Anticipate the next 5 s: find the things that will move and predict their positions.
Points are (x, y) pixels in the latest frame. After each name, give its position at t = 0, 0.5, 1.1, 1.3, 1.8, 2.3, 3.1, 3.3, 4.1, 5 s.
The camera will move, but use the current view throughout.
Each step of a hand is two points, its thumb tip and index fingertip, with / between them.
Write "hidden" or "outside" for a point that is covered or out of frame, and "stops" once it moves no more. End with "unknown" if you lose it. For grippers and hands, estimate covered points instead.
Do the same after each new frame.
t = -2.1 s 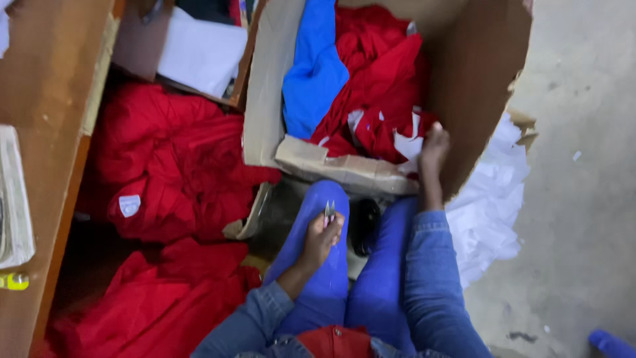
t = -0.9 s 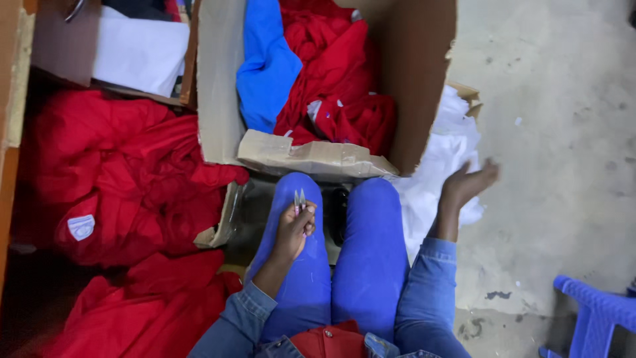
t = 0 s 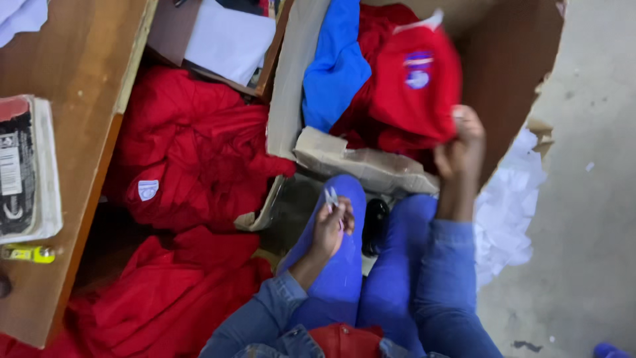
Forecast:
small thread snips: (332, 201) (347, 269) (324, 215) (333, 253) (329, 328) (345, 317) (325, 289) (337, 308) (379, 280) hidden
red shirt with blue embroidered logo: (412, 89) (384, 223) (386, 232) (387, 230) (433, 263) (392, 270) (391, 263) (397, 276) (397, 246) (397, 254)
left hand: (344, 203)/(348, 202) (370, 281)/(371, 270) (349, 222)/(345, 212) (355, 259)/(349, 262) (353, 335)/(359, 335) (372, 347)/(366, 311) (350, 295)/(346, 291) (360, 316)/(346, 284) (373, 288)/(374, 272) (406, 307)/(408, 304)
right hand: (452, 115)/(451, 116) (388, 279)/(387, 274) (362, 301)/(361, 287) (377, 268)/(372, 257) (448, 320)/(455, 299) (355, 333)/(354, 312) (398, 311)/(400, 296) (425, 313)/(414, 329) (450, 302)/(431, 325) (421, 309)/(409, 324)

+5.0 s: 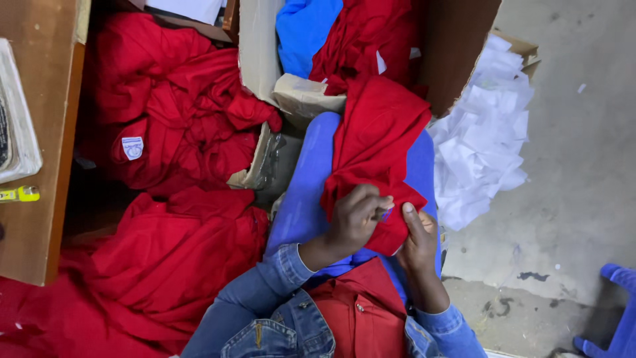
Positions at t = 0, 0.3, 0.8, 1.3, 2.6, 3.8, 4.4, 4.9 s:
small thread snips: hidden hidden hidden hidden (357, 223) (382, 237) stops
left hand: (392, 205)/(393, 200) (389, 205)/(389, 205) (362, 193)/(353, 169) (383, 217)/(393, 215) (375, 230)/(368, 194) (381, 245)/(388, 217) stops
right hand: (405, 201)/(395, 218) (410, 201)/(397, 200) (407, 201)/(404, 199) (402, 215)/(400, 221) (408, 208)/(406, 215) (412, 217)/(407, 228) (415, 221)/(410, 229) (415, 227)/(409, 234)

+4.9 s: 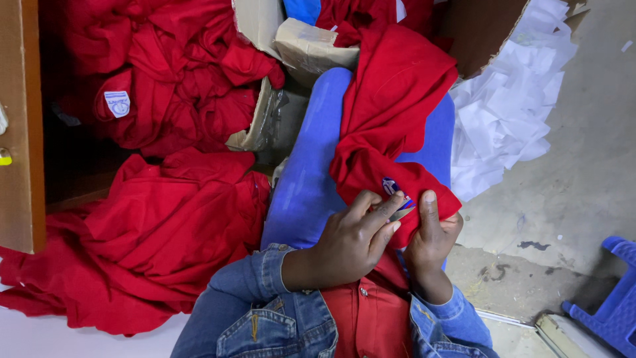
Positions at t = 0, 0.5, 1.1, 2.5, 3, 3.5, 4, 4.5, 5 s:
right hand: (429, 201)/(423, 209) (431, 187)/(422, 193) (431, 191)/(423, 196) (427, 199)/(420, 206) (425, 198)/(420, 205) (428, 199)/(420, 207) (426, 196)/(417, 200) (430, 201)/(422, 202) (428, 200)/(422, 203)

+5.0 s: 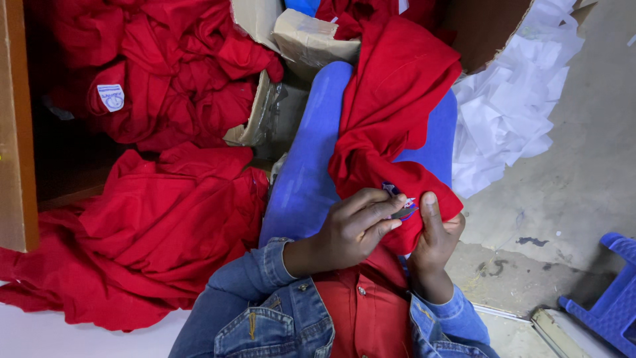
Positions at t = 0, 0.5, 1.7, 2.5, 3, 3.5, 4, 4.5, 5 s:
small thread snips: (397, 212) (395, 206) (388, 214) (392, 219) (388, 216) (386, 214) stops
left hand: (399, 219)/(406, 198) (396, 212)/(400, 195) (390, 219)/(397, 207) (394, 225)/(400, 211) (389, 225)/(396, 210) (385, 221)/(393, 206) (383, 216)/(386, 198) (386, 216)/(392, 207) (385, 217)/(391, 206)
right hand: (429, 198)/(423, 201) (428, 199)/(421, 201) (457, 182)/(437, 179) (453, 184)/(436, 183) (451, 188)/(437, 187) (451, 190)/(437, 187) (451, 188)/(437, 183) (446, 194)/(435, 184) (447, 197)/(435, 183)

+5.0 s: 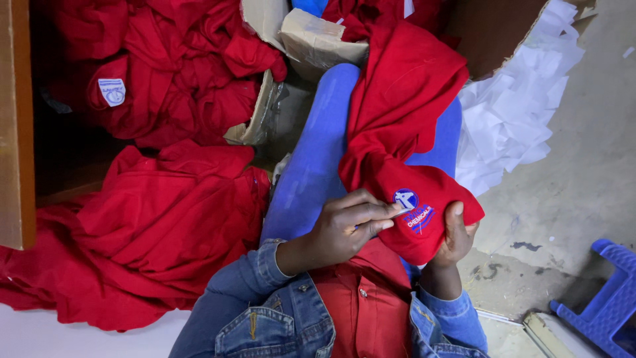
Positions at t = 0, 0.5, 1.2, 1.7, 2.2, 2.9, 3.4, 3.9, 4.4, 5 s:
small thread snips: (392, 214) (397, 224) (396, 223) (395, 225) (388, 220) (390, 218) (388, 214) (388, 211) (385, 208) (375, 201)
left hand: (394, 221)/(401, 210) (393, 231)/(403, 219) (393, 230)/(405, 218) (393, 228)/(403, 222) (386, 227)/(396, 217) (389, 224)/(399, 211) (389, 224)/(398, 206) (391, 218)/(395, 205) (386, 217)/(391, 202) (382, 209)/(389, 188)
right hand: (454, 202)/(443, 188) (455, 200)/(445, 190) (457, 198)/(448, 190) (455, 198)/(446, 189) (450, 199)/(439, 191) (450, 200)/(443, 187) (449, 197)/(442, 184) (449, 198)/(442, 185) (460, 190)/(438, 182) (460, 178)/(429, 174)

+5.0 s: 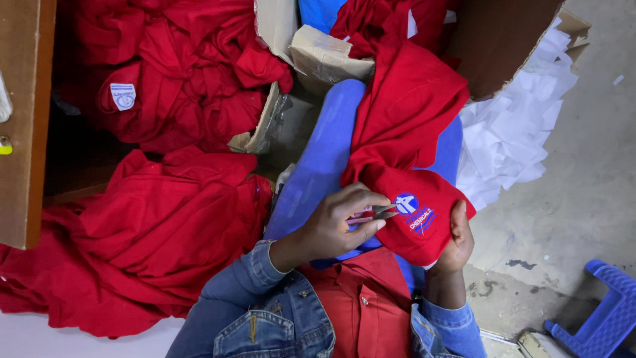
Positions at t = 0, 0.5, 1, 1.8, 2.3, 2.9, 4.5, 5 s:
small thread snips: (379, 213) (383, 213) (387, 213) (390, 213) (387, 215) (386, 213) hidden (350, 217)
left hand: (385, 220)/(393, 201) (389, 219)/(393, 207) (391, 221)/(396, 206) (393, 218)/(396, 212) (388, 219)/(392, 213) (387, 221)/(390, 213) (396, 241)/(408, 251) (376, 240)/(409, 234)
right hand: (461, 194)/(431, 188) (461, 197)/(431, 192) (462, 198)/(431, 187) (456, 198)/(424, 187) (455, 198)/(424, 190) (450, 197)/(419, 191) (451, 212)/(439, 205) (459, 197)/(433, 195)

